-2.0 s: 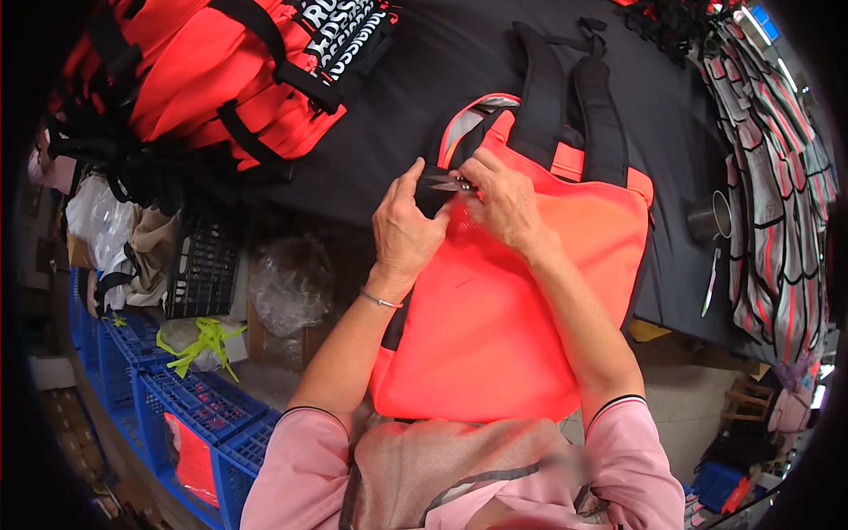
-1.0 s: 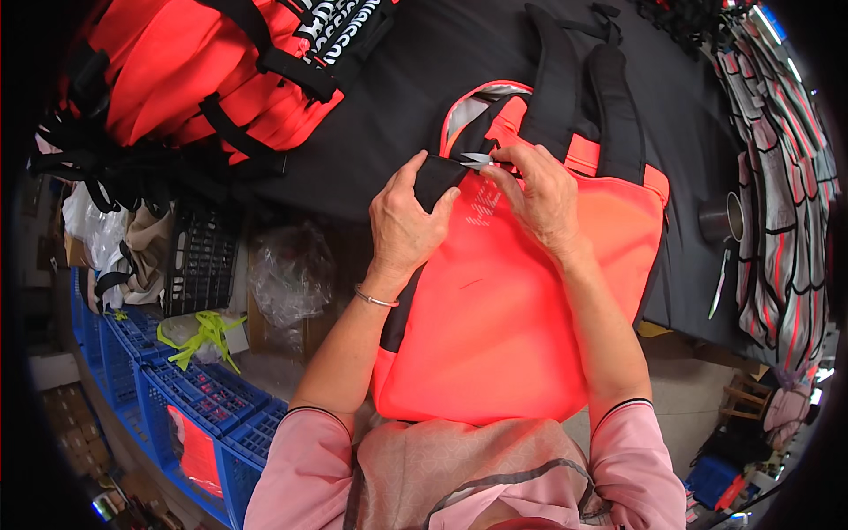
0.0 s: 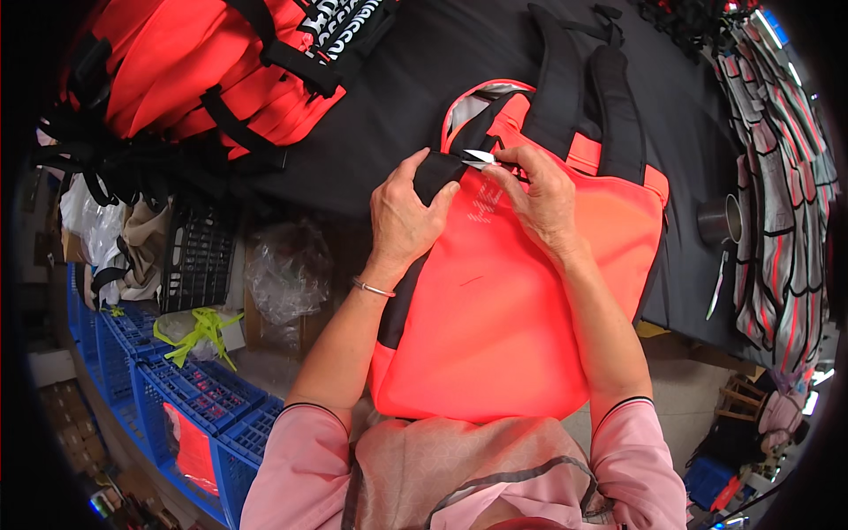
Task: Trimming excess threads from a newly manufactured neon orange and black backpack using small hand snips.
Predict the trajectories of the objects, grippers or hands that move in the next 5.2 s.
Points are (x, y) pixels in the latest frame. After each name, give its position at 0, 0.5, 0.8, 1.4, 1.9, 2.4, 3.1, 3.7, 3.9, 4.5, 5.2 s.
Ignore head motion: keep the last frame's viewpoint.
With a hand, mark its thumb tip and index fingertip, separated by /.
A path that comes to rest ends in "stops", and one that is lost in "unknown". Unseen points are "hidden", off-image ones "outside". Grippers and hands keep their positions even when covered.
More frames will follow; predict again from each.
neon orange and black backpack: (514, 268) (515, 267) (519, 266) (516, 265) (498, 272) (490, 278) (499, 276) (494, 277) (495, 273) (517, 268) (520, 271)
small thread snips: (493, 162) (491, 163) (518, 140) (468, 156) (519, 160) (445, 171) (449, 223) (454, 207) (451, 212) (461, 248) (418, 313)
left hand: (453, 186)/(424, 153) (453, 188)/(423, 153) (458, 176)/(416, 148) (457, 183)/(436, 160) (329, 247)/(323, 232) (405, 343)/(369, 309) (401, 334)/(372, 306) (400, 333)/(367, 301) (391, 313)/(338, 266) (385, 231)/(361, 235) (377, 271)/(369, 280)
right hand: (488, 169)/(504, 158) (476, 177)/(494, 178) (504, 132)/(523, 131) (462, 161)/(484, 153) (497, 156)/(512, 140) (428, 182)/(427, 159) (427, 229)/(456, 164) (443, 222)/(450, 159) (434, 219)/(453, 160) (437, 237)/(441, 220) (418, 306)/(398, 280)

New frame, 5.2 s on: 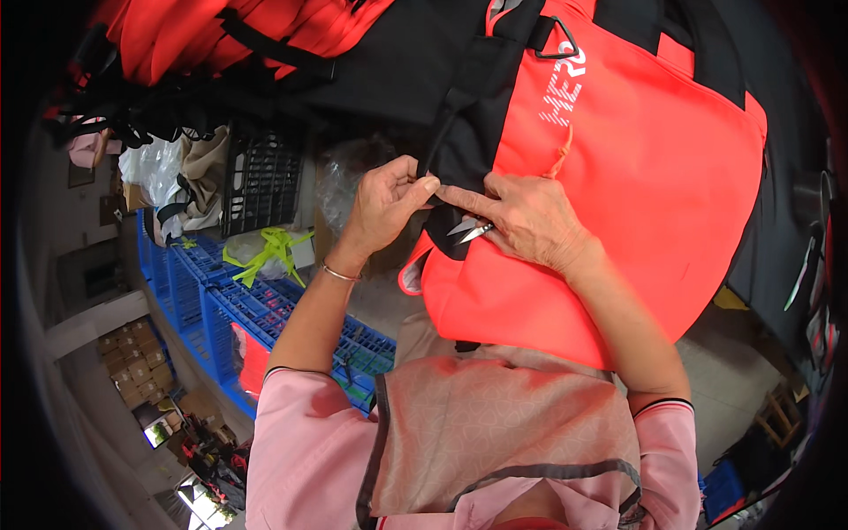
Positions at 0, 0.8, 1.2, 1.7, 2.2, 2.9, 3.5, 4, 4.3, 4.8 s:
neon orange and black backpack: (596, 192) (593, 190) (590, 188) (587, 186) (581, 183) (582, 182) (577, 181) (575, 181) (576, 182) (581, 184)
small thread snips: (477, 228) (469, 222) (472, 223) (476, 72) (485, 66) (488, 66) (491, 64) (493, 63) (495, 62) (472, 75)
left hand: (433, 180)/(425, 190) (440, 136)/(429, 122) (441, 141)/(442, 131) (424, 127)/(435, 102) (425, 110)/(440, 98) (424, 116)/(431, 105) (423, 115)/(432, 103) (422, 113)/(429, 104) (434, 112)/(438, 92) (420, 114)/(430, 86)
right hand: (478, 221)/(456, 190) (480, 213)/(463, 189) (484, 220)/(463, 193) (472, 78)/(468, 56) (475, 74)/(476, 59) (480, 76)/(477, 57) (460, 97)/(472, 87) (462, 90)/(465, 80) (465, 77)/(496, 63) (461, 105)/(494, 61)

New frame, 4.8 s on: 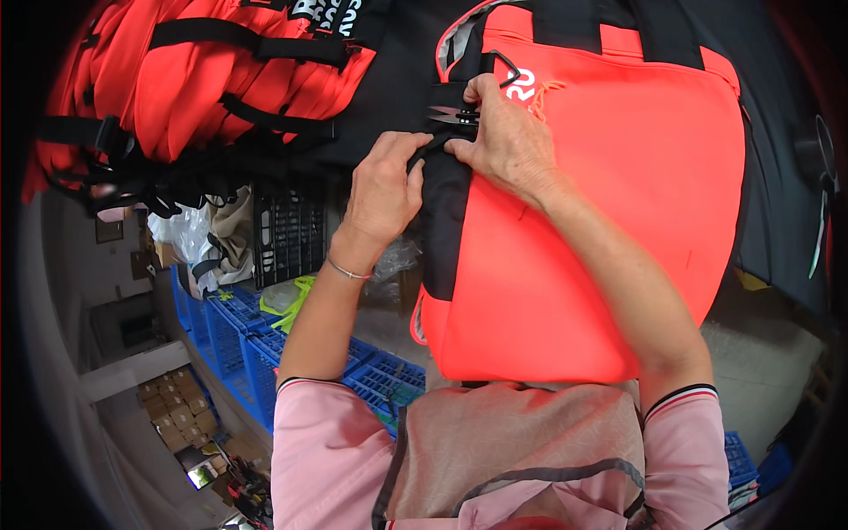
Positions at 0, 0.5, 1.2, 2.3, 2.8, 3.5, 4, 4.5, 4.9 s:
neon orange and black backpack: (579, 201) (569, 206) (569, 204) (570, 214) (578, 214) (570, 184) (603, 166) (598, 167) (604, 159)
small thread snips: (458, 117) (463, 106) (466, 106) (483, 149) (455, 207) (766, 121) (731, 53) outside outside
left hand: (417, 162)/(422, 134) (412, 153)/(423, 136) (423, 151)/(434, 135) (434, 266)/(422, 208) (458, 269)/(448, 248) (379, 213)/(393, 238) (607, 56)/(604, 8) (650, 140)/(662, 108) (641, 118)/(647, 94)
right hand: (453, 147)/(476, 99) (456, 142)/(484, 91) (454, 138)/(486, 93) (466, 161)/(480, 140) (435, 223)/(460, 216) (752, 107)/(756, 101) (722, 43)/(723, 45) outside/(665, 16) outside

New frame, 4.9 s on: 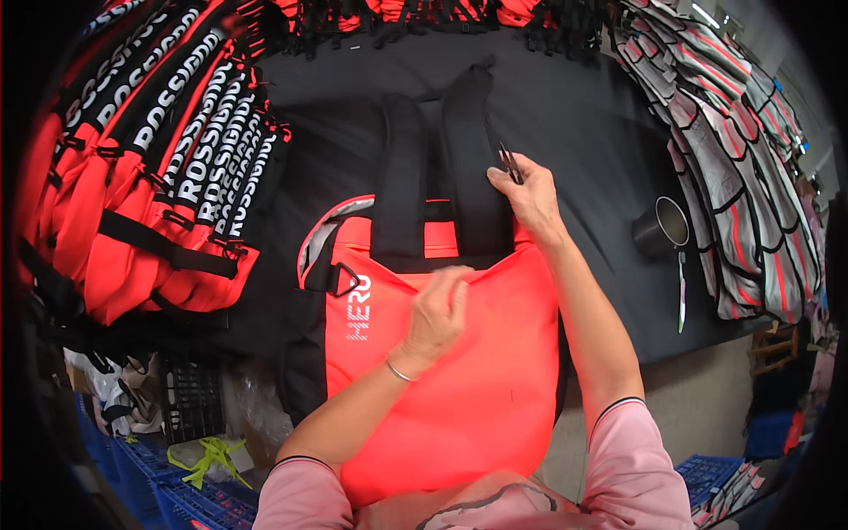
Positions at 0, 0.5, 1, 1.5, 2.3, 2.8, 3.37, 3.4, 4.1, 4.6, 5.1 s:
neon orange and black backpack: (431, 344) (407, 393) (381, 412) (413, 382) (432, 364) (432, 362) (428, 368) (429, 368) (430, 369) (428, 377) (433, 367)
small thread snips: (511, 166) (512, 287) (598, 329) (494, 361) (491, 410) (489, 410) (530, 400) (534, 398) (466, 436) (472, 412) (469, 391)
left hand: (470, 291)/(474, 269) (366, 81)/(364, 89) (515, 406)/(511, 383) (463, 414)/(457, 402) (450, 412)/(463, 401) (448, 415)/(460, 401) (450, 432)/(452, 416) (449, 439)/(450, 422) (430, 486)/(434, 477) (330, 440)/(321, 423) (448, 461)/(443, 450)
right hand: (490, 174)/(491, 166) (483, 285)/(484, 253) (563, 323)/(563, 324) (480, 364)/(471, 360) (486, 414)/(494, 407) (479, 415)/(487, 411) (500, 401)/(504, 397) (508, 395)/(511, 390) (447, 447)/(456, 452) (444, 419)/(450, 420) (442, 399)/(457, 407)

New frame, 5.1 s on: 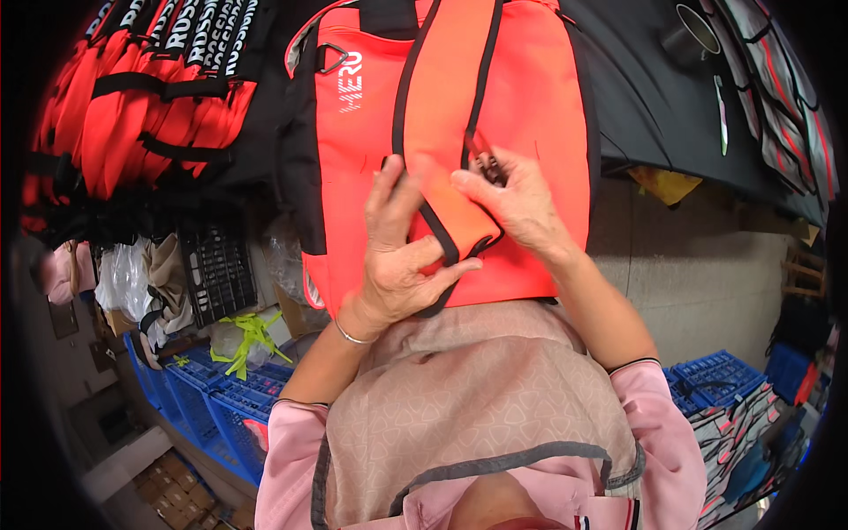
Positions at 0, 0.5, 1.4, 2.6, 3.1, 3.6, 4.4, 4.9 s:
small thread snips: (488, 163) (536, 218) (499, 234) (516, 235) (514, 237) (516, 237) (516, 220) (521, 228)
left hand: (469, 254)/(459, 230) (439, 242)/(440, 246) (440, 244)/(436, 248) (459, 247)/(450, 245) (456, 248)/(447, 251) (458, 246)/(452, 244) unknown
right hand: (456, 174)/(476, 187) (515, 226)/(530, 200) (499, 248)/(513, 230) (510, 242)/(530, 231) (512, 246)/(528, 234) (508, 244)/(523, 234) (509, 227)/(528, 218) (510, 228)/(523, 231)

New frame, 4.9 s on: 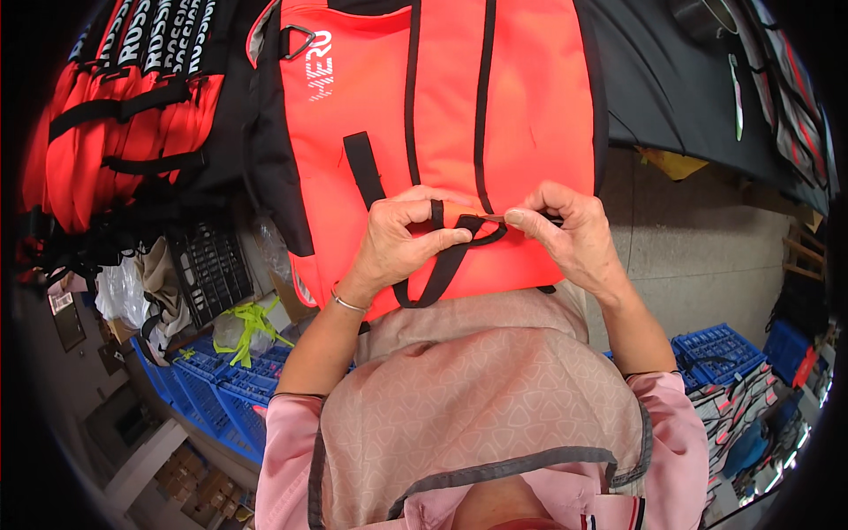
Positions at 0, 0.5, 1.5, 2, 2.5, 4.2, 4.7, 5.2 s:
neon orange and black backpack: (435, 135) (434, 139) (434, 135) (434, 137) (432, 132) (429, 115) (483, 95) (443, 83)
small thread snips: (519, 219) (513, 217) (492, 234) (569, 245) (515, 191) (372, 64) (440, 47) (461, 24)
left hand: (468, 237)/(469, 214) (466, 237)/(468, 215) (469, 211)/(470, 198) (463, 200)/(462, 190) (471, 203)/(472, 190) outside outside (331, 116)/(334, 79)
right hand: (507, 220)/(521, 222) (502, 217)/(515, 212) (509, 221)/(500, 202) (533, 253)/(551, 240) (506, 204)/(528, 182) (381, 67)/(373, 57) (426, 39)/(436, 47) (429, 2)/(417, 18)

